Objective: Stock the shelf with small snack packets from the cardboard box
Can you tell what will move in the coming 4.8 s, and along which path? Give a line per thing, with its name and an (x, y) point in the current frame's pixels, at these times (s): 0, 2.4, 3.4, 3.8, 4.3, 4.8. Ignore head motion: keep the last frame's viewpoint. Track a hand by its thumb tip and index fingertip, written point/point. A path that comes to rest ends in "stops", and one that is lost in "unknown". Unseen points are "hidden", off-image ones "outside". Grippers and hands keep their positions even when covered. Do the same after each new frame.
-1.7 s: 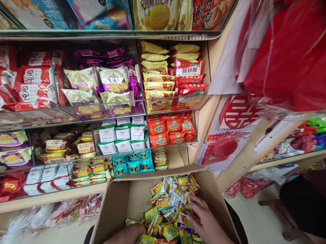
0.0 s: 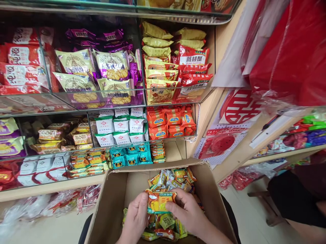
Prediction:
orange and green snack packet: hidden hidden (165, 195) (167, 194) (164, 199) (167, 186)
left hand: (147, 192)/(150, 208) (116, 177)/(113, 169) (164, 197)/(165, 196) (159, 186)/(159, 188) (153, 189)/(153, 195) (142, 186)/(143, 185)
right hand: (166, 202)/(166, 200) (159, 149)/(162, 148) (180, 179)/(178, 172) (178, 178)/(175, 190) (175, 186)/(169, 196) (176, 186)/(172, 180)

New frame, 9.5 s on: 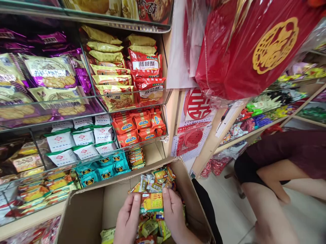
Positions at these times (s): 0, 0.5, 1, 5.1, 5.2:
orange and green snack packet: (151, 202) (147, 204) (146, 207) hidden hidden
left hand: (143, 194)/(145, 199) (138, 198)/(138, 206) (135, 199)/(136, 206) unknown
right hand: (165, 190)/(163, 202) (154, 197)/(155, 203) (150, 206)/(151, 204) (161, 207)/(159, 203) unknown

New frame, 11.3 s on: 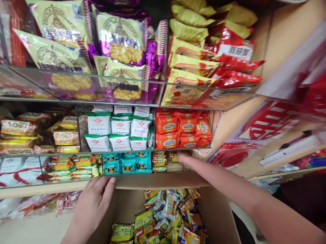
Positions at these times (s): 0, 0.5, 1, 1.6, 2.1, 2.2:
orange and blue snack packet: (189, 237) (189, 237) (189, 237) (189, 237) (167, 209) (167, 213)
left hand: (116, 181)/(115, 181) (115, 180)/(117, 184) (115, 180)/(114, 184) (116, 181)/(113, 184) (161, 224)/(164, 214) (168, 224)/(171, 221)

